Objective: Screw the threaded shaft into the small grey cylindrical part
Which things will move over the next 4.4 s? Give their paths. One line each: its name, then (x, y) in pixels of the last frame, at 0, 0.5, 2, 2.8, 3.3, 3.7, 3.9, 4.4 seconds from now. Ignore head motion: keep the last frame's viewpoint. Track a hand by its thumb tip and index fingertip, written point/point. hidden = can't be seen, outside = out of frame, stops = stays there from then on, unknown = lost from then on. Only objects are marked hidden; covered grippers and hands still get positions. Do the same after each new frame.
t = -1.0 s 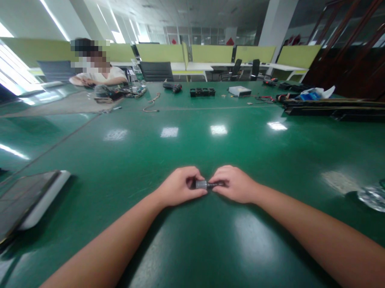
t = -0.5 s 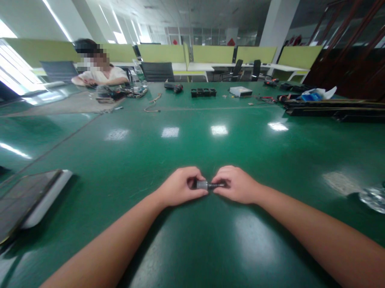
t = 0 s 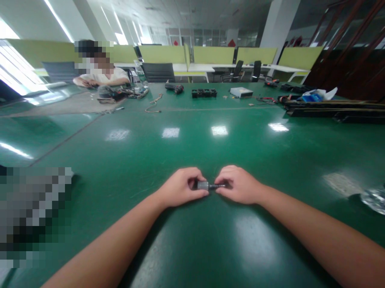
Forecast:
right hand: (218, 191)/(217, 188) (220, 190)/(220, 188) (224, 190)/(216, 180) (221, 185)/(221, 184) (219, 187)/(217, 182) (218, 188)/(218, 186) stops

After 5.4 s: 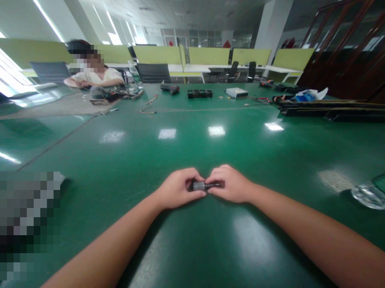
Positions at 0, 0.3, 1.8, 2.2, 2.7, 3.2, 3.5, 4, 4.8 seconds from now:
right hand: (210, 192)/(205, 186) (211, 191)/(206, 187) (213, 190)/(212, 188) (214, 190)/(213, 187) (215, 190)/(214, 188) (216, 190)/(215, 188) (216, 189)/(215, 188) (219, 189)/(218, 188) (226, 186)/(225, 185)

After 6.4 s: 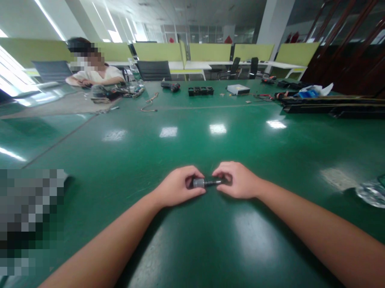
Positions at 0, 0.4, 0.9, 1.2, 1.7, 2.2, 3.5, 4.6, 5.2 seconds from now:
right hand: (220, 188)/(214, 179) (219, 186)/(219, 185) (219, 182)/(220, 181) (216, 183)/(218, 181) (218, 187)/(219, 185) (219, 189)/(221, 187) (210, 190)/(209, 187) (214, 190)/(212, 187) (217, 188)/(215, 186)

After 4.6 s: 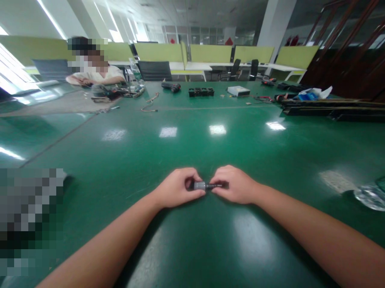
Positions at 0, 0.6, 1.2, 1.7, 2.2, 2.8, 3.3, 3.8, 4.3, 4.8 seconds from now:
right hand: (214, 191)/(211, 189) (217, 189)/(215, 187) (220, 189)/(218, 187) (222, 187)/(220, 187) (224, 187)/(222, 186) (228, 183)/(227, 184) (218, 188)/(214, 185) (218, 188)/(219, 186) (214, 185)/(218, 183) (213, 186)/(216, 185)

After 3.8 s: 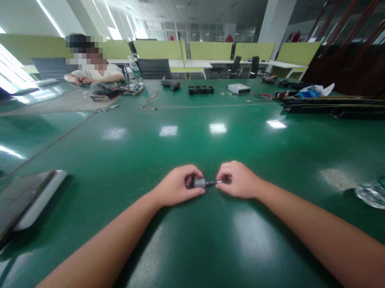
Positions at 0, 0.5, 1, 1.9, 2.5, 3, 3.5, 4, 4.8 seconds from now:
right hand: (218, 186)/(219, 184) (215, 183)/(218, 181) (213, 184)/(216, 183) (215, 188)/(216, 186) (215, 190)/(214, 184) (215, 192)/(213, 184) (211, 190)/(209, 186) stops

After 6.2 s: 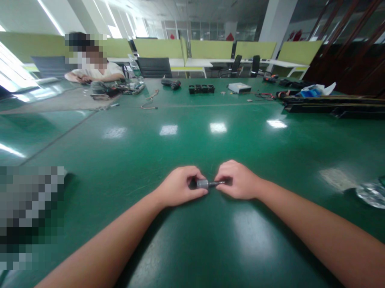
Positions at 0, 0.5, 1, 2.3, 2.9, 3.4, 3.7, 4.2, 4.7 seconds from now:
small grey cylindrical part: (203, 183) (202, 184) (202, 184) (197, 170) (198, 179) (200, 183) (201, 184) stops
threaded metal shaft: (215, 183) (215, 183) (216, 181) (208, 165) (212, 177) (212, 183) stops
left hand: (205, 191)/(204, 185) (204, 191)/(203, 185) (205, 190)/(203, 185) (202, 174)/(203, 171) (205, 186)/(209, 175) (206, 190)/(207, 182) (205, 193)/(205, 183) (207, 195)/(202, 184) (207, 192)/(201, 185)
right hand: (219, 188)/(218, 186) (221, 187)/(221, 185) (228, 183)/(229, 181) (217, 185)/(214, 174) (214, 181)/(217, 182) (216, 188)/(217, 185) (215, 190)/(214, 183) (212, 191)/(211, 188) (213, 190)/(212, 189)

